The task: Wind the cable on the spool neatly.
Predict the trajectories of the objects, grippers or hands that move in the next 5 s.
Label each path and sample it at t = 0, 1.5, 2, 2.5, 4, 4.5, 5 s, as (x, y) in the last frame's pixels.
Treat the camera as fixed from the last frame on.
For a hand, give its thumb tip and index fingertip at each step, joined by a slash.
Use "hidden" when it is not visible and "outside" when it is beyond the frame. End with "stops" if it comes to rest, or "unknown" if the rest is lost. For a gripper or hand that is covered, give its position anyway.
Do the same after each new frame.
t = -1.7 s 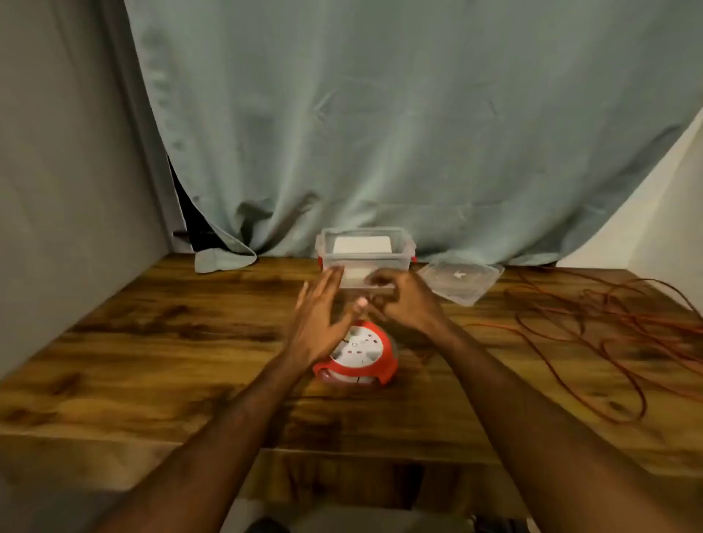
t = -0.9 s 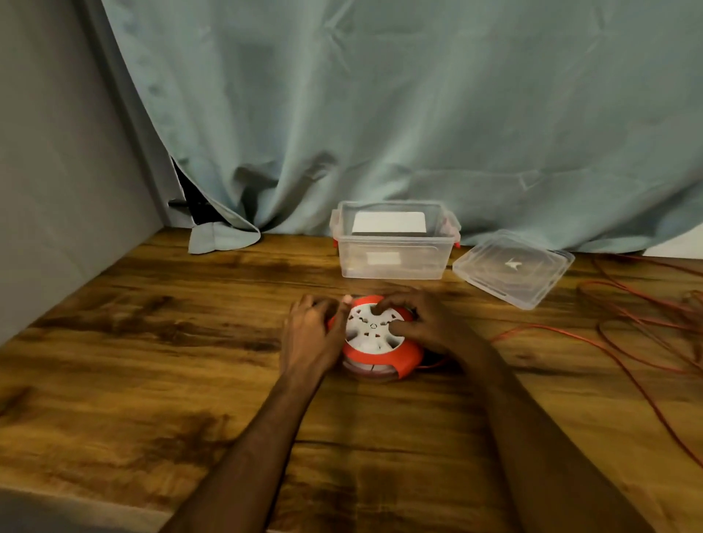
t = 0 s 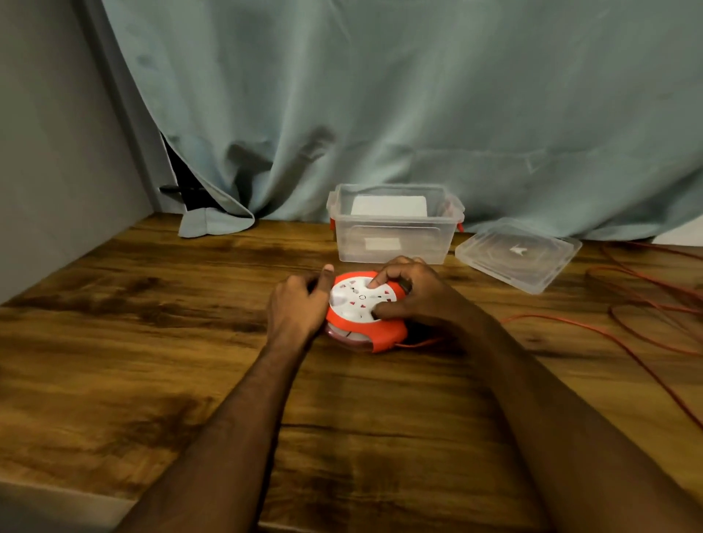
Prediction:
orange and white extension reel: (365, 308) (365, 314) stops
long orange cable: (624, 321) (609, 318) (616, 322) (614, 323) (615, 323) (616, 323) (617, 332)
left hand: (331, 262)/(328, 281) (333, 278)/(339, 260) stops
right hand: (370, 310)/(370, 285) (379, 315)/(361, 270) (362, 335)/(374, 301) (385, 317)/(364, 286) (366, 295)/(377, 294) (387, 324)/(368, 264) (355, 324)/(377, 287)

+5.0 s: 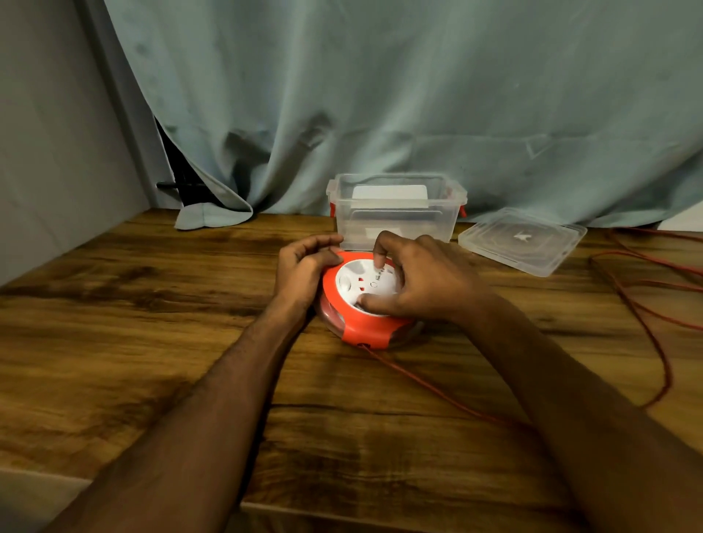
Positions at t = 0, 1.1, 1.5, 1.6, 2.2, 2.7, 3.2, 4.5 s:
long orange cable: (631, 306) (624, 295) (627, 296) (626, 295) (630, 298) (594, 271) (594, 272) (588, 290)
right hand: (358, 300)/(380, 263) (358, 302)/(375, 258) (369, 285)/(362, 250) (382, 293)/(363, 246) (365, 309)/(384, 273) (349, 287)/(373, 282) (391, 305)/(372, 231) (395, 300)/(373, 242)

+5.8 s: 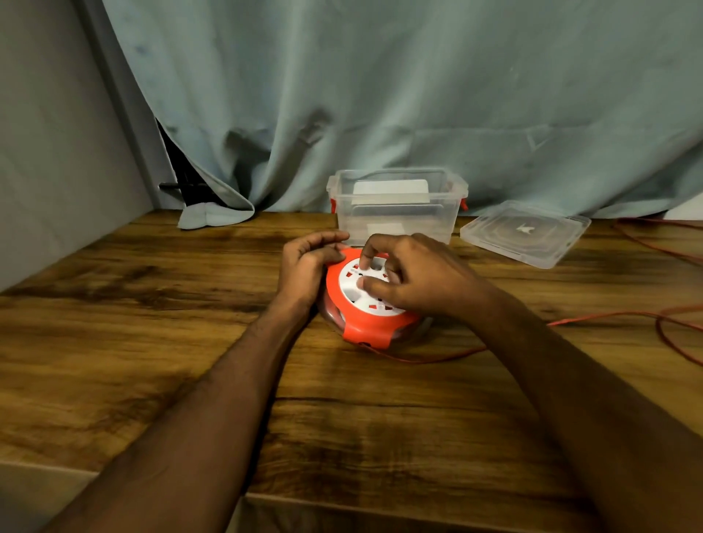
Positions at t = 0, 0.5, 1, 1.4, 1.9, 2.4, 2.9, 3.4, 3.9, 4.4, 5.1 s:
long orange cable: (588, 318) (595, 318) (601, 318) (595, 301) (591, 295) (576, 279) (576, 293) (576, 306) (585, 306) (585, 323) (604, 338)
left hand: (338, 261)/(347, 240) (338, 251)/(348, 242) (353, 247)/(346, 279) (349, 248)/(349, 266) (343, 248)/(346, 268) (345, 246)/(350, 266) (343, 244)/(343, 268) (344, 246)/(344, 269) (342, 245)/(347, 265) (347, 246)/(346, 270) (348, 245)/(343, 271)
right hand: (363, 281)/(364, 264) (393, 300)/(367, 245) (391, 308)/(378, 250) (368, 303)/(384, 261) (387, 282)/(373, 258) (396, 294)/(386, 255) (366, 300)/(397, 272) (371, 273)/(367, 256) (390, 296)/(367, 229) (371, 301)/(383, 259) (396, 297)/(368, 253)

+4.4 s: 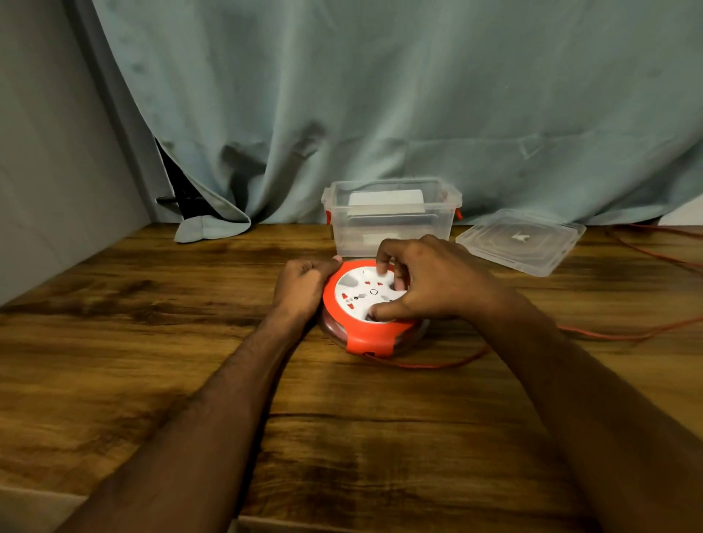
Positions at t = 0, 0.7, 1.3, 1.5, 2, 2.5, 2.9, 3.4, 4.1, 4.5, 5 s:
long orange cable: (582, 332) (602, 347) (581, 337) (584, 335) (592, 335) (592, 334) (582, 331) (593, 326) (599, 326) (601, 342) (648, 370)
right hand: (366, 313)/(378, 271) (391, 309)/(363, 264) (360, 311)/(392, 288) (351, 300)/(392, 297) (392, 309)/(366, 270) (366, 316)/(386, 266) (353, 298)/(380, 296) (390, 313)/(369, 251) (371, 321)/(382, 268) (351, 301)/(388, 274) (395, 308)/(369, 267)

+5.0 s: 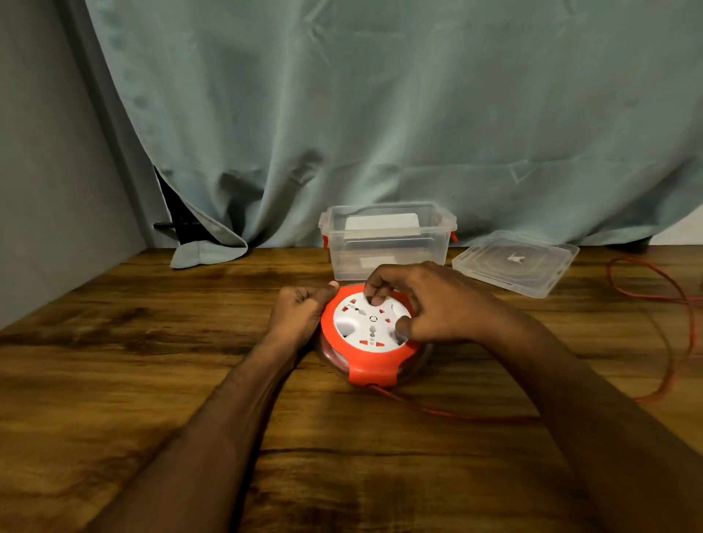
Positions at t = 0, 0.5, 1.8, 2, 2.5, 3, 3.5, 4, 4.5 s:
long orange cable: (654, 396) (665, 400) (605, 381) (611, 380) (591, 349) (571, 354) (581, 343) (582, 368) (603, 374)
right hand: (394, 333)/(366, 293) (385, 336)/(361, 278) (349, 329)/(377, 317) (381, 320)/(367, 293) (377, 346)/(371, 283) (350, 331)/(382, 323) (392, 339)/(362, 283) (351, 336)/(383, 310) (387, 334)/(366, 291)

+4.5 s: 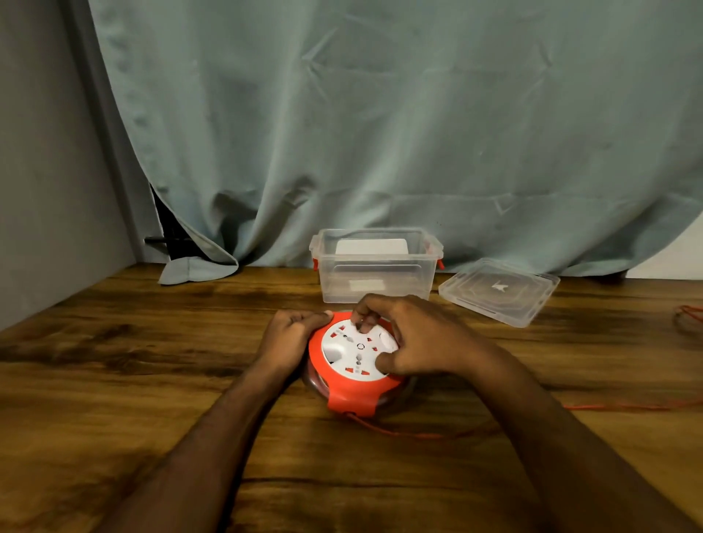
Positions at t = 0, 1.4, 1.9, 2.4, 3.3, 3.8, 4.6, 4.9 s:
long orange cable: (577, 408) (608, 430) (598, 437) (605, 445) (603, 427) (590, 425) (558, 425) (567, 420)
right hand: (372, 361)/(352, 317) (374, 368)/(352, 295) (341, 363)/(360, 325) (340, 359)/(356, 323) (368, 364)/(353, 309) (343, 366)/(375, 335) (328, 335)/(362, 319) (350, 334)/(356, 313)

